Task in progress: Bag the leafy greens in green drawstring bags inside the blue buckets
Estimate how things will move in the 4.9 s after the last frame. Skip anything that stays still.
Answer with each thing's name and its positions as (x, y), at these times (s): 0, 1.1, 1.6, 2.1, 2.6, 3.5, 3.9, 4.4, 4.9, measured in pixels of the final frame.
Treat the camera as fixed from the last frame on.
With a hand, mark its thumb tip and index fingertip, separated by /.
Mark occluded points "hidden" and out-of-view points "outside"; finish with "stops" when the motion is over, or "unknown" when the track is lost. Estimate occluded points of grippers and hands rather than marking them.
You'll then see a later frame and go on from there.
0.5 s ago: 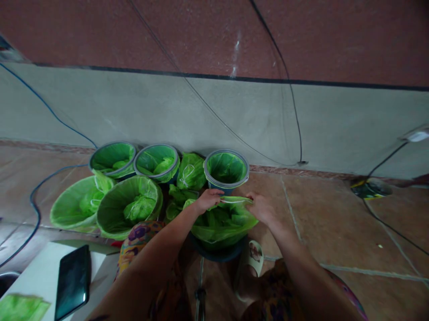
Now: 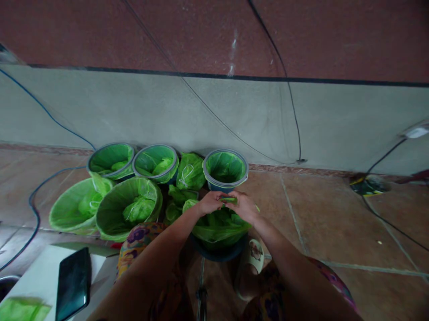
green mesh drawstring bag: (220, 226) (220, 227) (216, 221) (222, 218) (219, 215) (215, 224) (216, 226) (218, 231) (218, 227)
left hand: (222, 207)/(230, 198) (225, 206)/(226, 198) (227, 181)/(227, 173) (221, 244)/(219, 240) (216, 235)/(209, 233) (214, 174)/(218, 173) (226, 195)/(228, 191) (232, 208)/(232, 212) (223, 198)/(223, 206)
right hand: (226, 204)/(227, 196) (229, 202)/(228, 203) (228, 192)/(227, 185) (237, 185)/(231, 192) (236, 189)/(232, 196) (226, 188)/(221, 187) (227, 182)/(225, 190) (228, 179)/(224, 179) (225, 195)/(225, 196)

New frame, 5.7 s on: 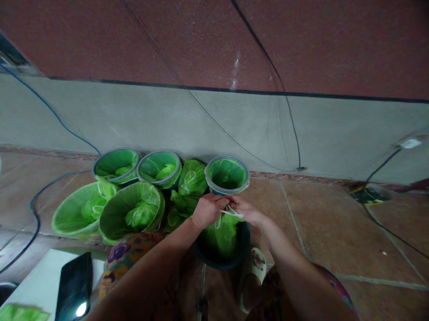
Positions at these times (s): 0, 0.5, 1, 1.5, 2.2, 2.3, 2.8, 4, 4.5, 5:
green mesh drawstring bag: (222, 235) (221, 232) (220, 228) (221, 231) (221, 231) (221, 231) (222, 232) (235, 232) (200, 240) (203, 166)
left hand: (225, 207)/(231, 206) (220, 203)/(224, 206) (216, 200)/(215, 207) (229, 206)/(228, 204) (222, 204)/(221, 201) (223, 204)/(223, 200) (222, 201)/(222, 197) (225, 213)/(226, 212) unknown
right hand: (225, 207)/(221, 207) (231, 200)/(227, 204) (235, 195)/(230, 195) (225, 197)/(219, 195) (228, 207)/(227, 191) (232, 205)/(231, 190) (223, 203)/(221, 210) (232, 191)/(231, 183) (203, 232)/(199, 229) (204, 156)/(208, 156)

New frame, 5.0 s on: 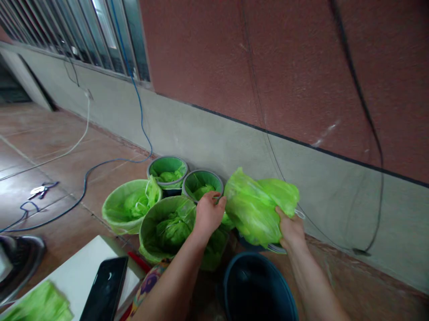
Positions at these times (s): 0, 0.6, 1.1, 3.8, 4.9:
green mesh drawstring bag: (258, 208) (239, 193) stops
left hand: (225, 199)/(223, 197) (220, 192)/(220, 193) (217, 189)/(216, 190) (211, 260)/(215, 256) outside
right hand: (273, 202)/(272, 202) (221, 237)/(218, 238) (210, 223)/(209, 220) unknown

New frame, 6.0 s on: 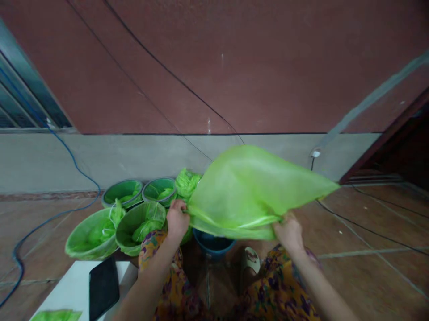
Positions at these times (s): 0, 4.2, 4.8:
green mesh drawstring bag: (251, 192) (160, 276) (153, 294)
left hand: (181, 218)/(184, 216) (125, 292)/(125, 279) (110, 317)/(114, 310)
right hand: (282, 224)/(279, 217) (180, 261)/(176, 254) unknown

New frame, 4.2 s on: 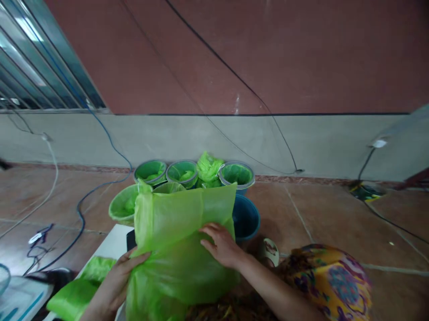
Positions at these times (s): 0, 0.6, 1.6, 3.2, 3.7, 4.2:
green mesh drawstring bag: (184, 250) (178, 261) (209, 225) (199, 248) (206, 216) (238, 222)
left hand: (155, 258)/(154, 246) (144, 272)/(147, 267) (147, 222)/(146, 211) (162, 238)/(173, 236) (186, 211)/(186, 205) (239, 205)/(238, 212)

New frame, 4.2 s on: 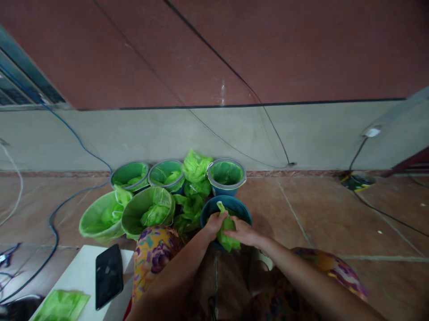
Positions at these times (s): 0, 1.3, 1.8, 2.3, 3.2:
green mesh drawstring bag: (227, 232) (229, 226) (230, 225) (226, 228) (228, 221)

